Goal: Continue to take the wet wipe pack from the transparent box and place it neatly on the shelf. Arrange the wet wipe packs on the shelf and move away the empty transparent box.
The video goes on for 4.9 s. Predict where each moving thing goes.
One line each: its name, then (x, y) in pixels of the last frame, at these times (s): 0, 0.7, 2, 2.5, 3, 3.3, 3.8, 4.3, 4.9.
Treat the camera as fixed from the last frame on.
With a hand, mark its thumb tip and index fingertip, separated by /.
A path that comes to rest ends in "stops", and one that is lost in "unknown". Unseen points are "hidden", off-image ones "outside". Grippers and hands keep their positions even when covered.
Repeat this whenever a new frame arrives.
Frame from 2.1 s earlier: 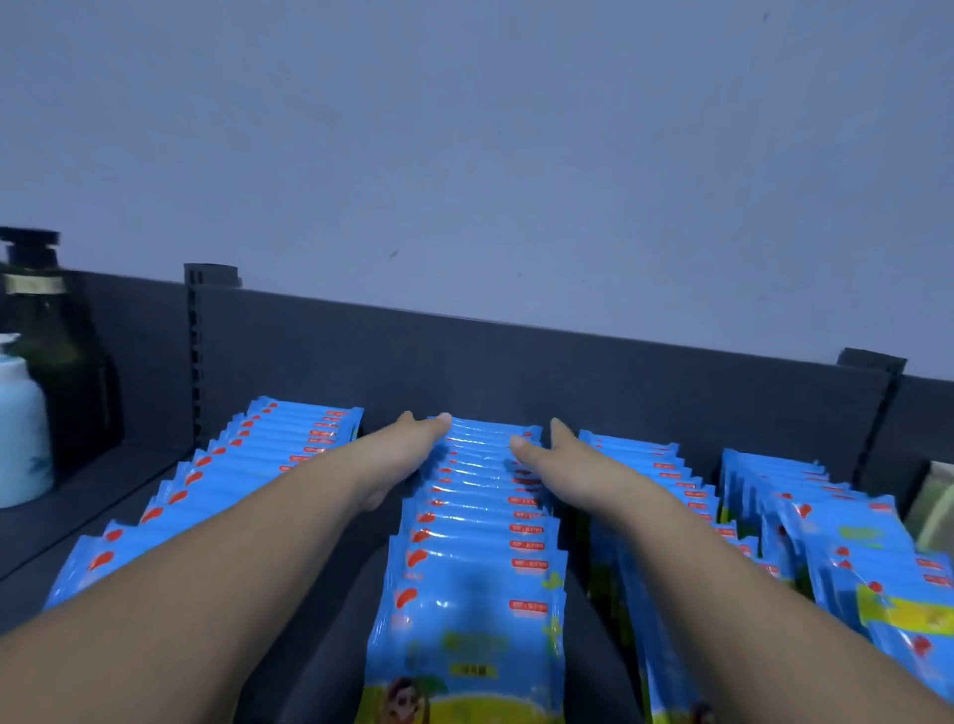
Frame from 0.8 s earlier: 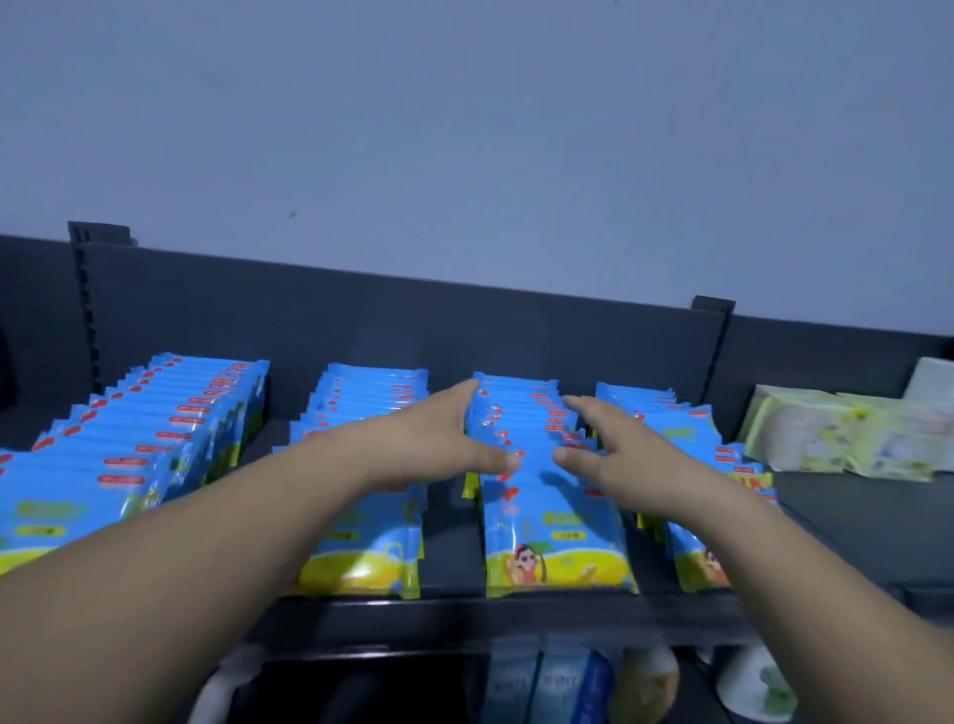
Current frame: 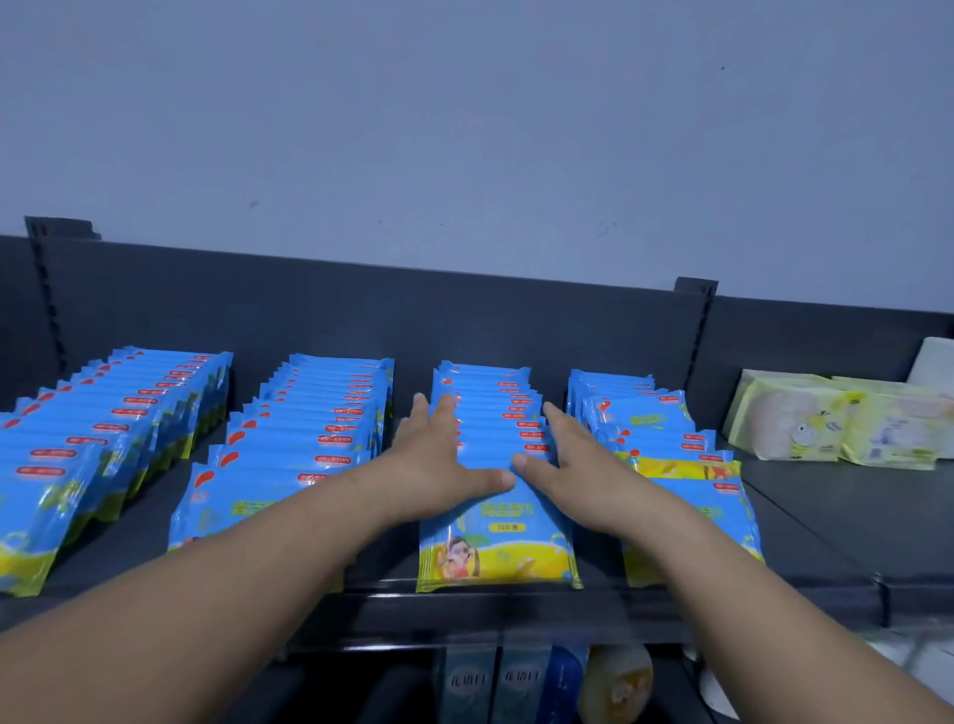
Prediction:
blue and yellow wet wipe pack: (686, 472) (686, 472) (686, 472) (686, 472) (686, 472) (672, 472) (699, 464) (684, 455) (677, 452)
left hand: (520, 480)/(468, 401) (508, 400)/(457, 357) (502, 399)/(474, 328) (591, 515)/(560, 407) (742, 543)/(672, 452) (701, 529)/(656, 447) (696, 526)/(636, 425) (704, 534)/(626, 415) (721, 542)/(652, 425)
right hand: (509, 455)/(518, 426) (515, 393)/(522, 384) (535, 357)/(543, 327) (703, 484)/(714, 425) (724, 489)/(750, 444) (727, 461)/(736, 474) (757, 434)/(758, 443) (684, 412)/(651, 408) (703, 442)/(725, 447)

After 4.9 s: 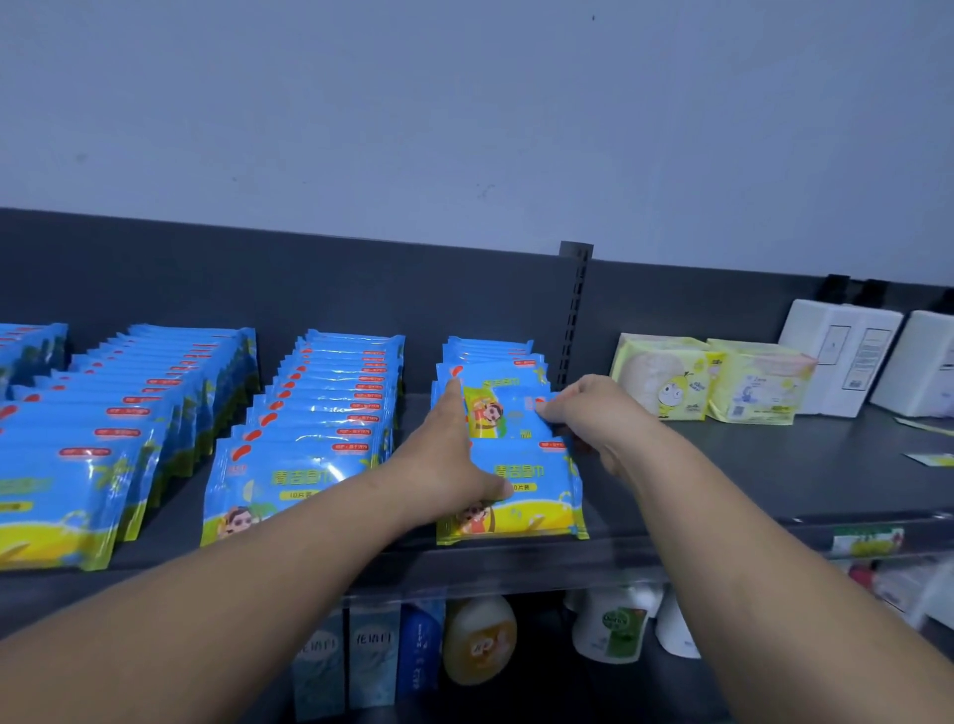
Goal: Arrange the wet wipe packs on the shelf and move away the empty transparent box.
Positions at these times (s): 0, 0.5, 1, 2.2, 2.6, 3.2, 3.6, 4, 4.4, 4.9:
left hand: (521, 499)/(487, 389) (516, 490)/(455, 373) (514, 498)/(470, 402) (478, 384)/(486, 380) (466, 397)/(465, 396) (469, 389)/(470, 388) (486, 363)/(467, 365) (466, 365)/(466, 362) (470, 345)/(456, 349) (478, 385)/(464, 376)
right hand: (535, 404)/(551, 408) (529, 366)/(526, 362) (562, 376)/(561, 371) (528, 384)/(516, 392) (534, 381)/(538, 385) (521, 388)/(519, 386) (507, 365)/(515, 358) (516, 356)/(522, 359) (519, 348)/(536, 337) (513, 382)/(511, 381)

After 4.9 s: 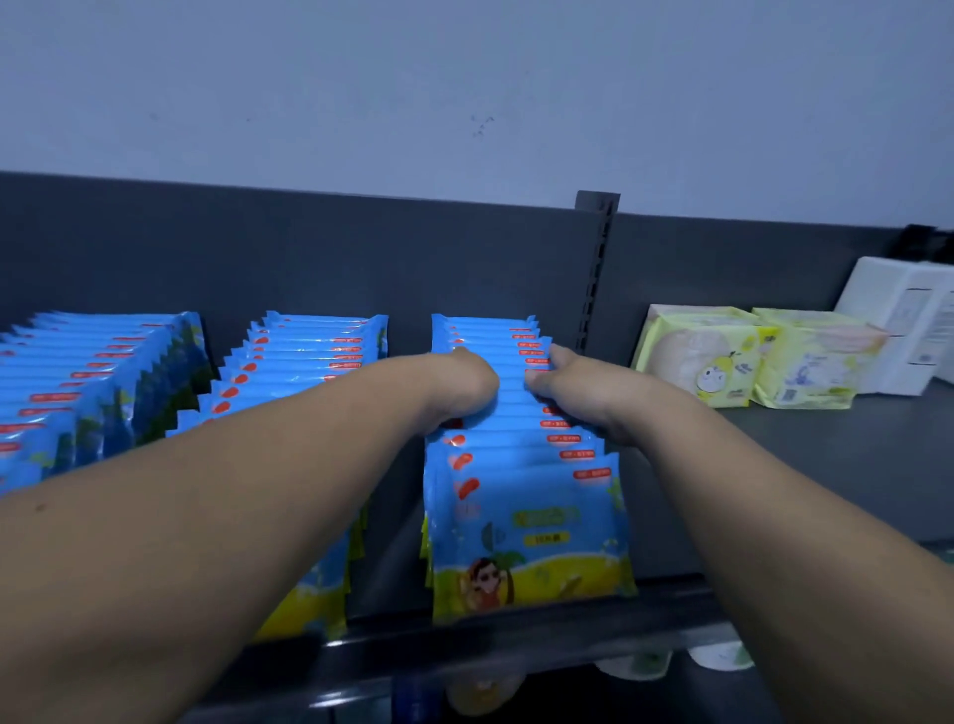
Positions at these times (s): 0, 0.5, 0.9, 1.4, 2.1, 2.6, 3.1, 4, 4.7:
left hand: (479, 380)/(461, 366) (535, 531)/(487, 405) (532, 553)/(491, 394) outside/(313, 705) unknown
right hand: (524, 376)/(520, 374) (540, 478)/(532, 447) (557, 485)/(578, 395) outside unknown

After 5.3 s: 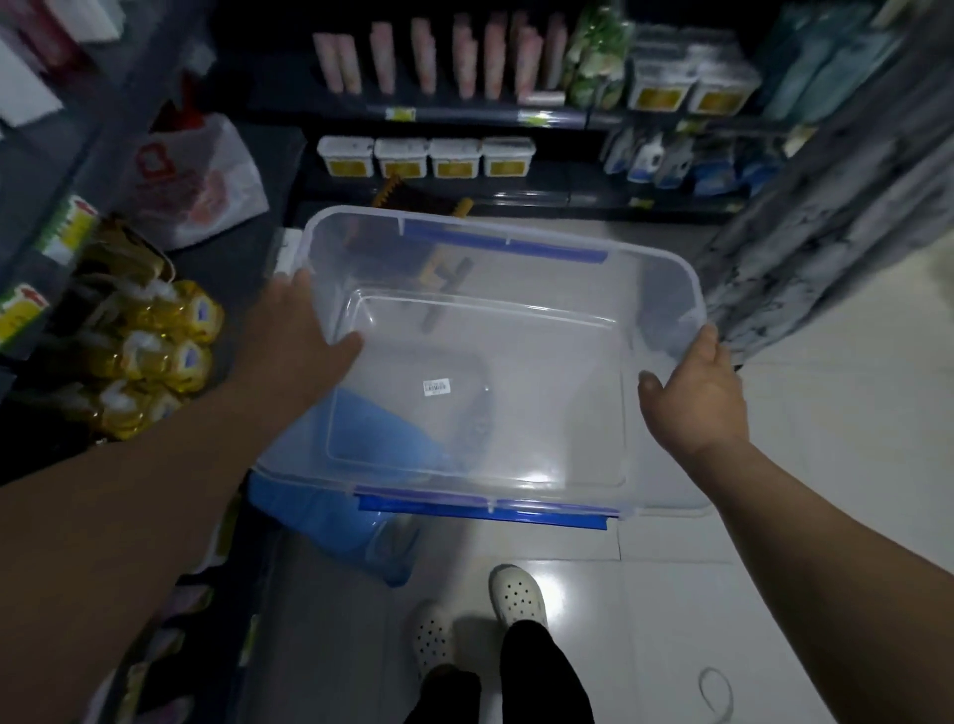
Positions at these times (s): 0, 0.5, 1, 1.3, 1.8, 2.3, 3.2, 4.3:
transparent plastic box with blue latches: (486, 373) (692, 414) (939, 493) outside outside outside outside outside
left hand: (362, 331)/(308, 281) (613, 320)/(579, 249) (909, 371)/(888, 292) outside outside outside outside outside
right hand: (648, 370)/(713, 324) (912, 494)/outside outside outside outside outside outside outside

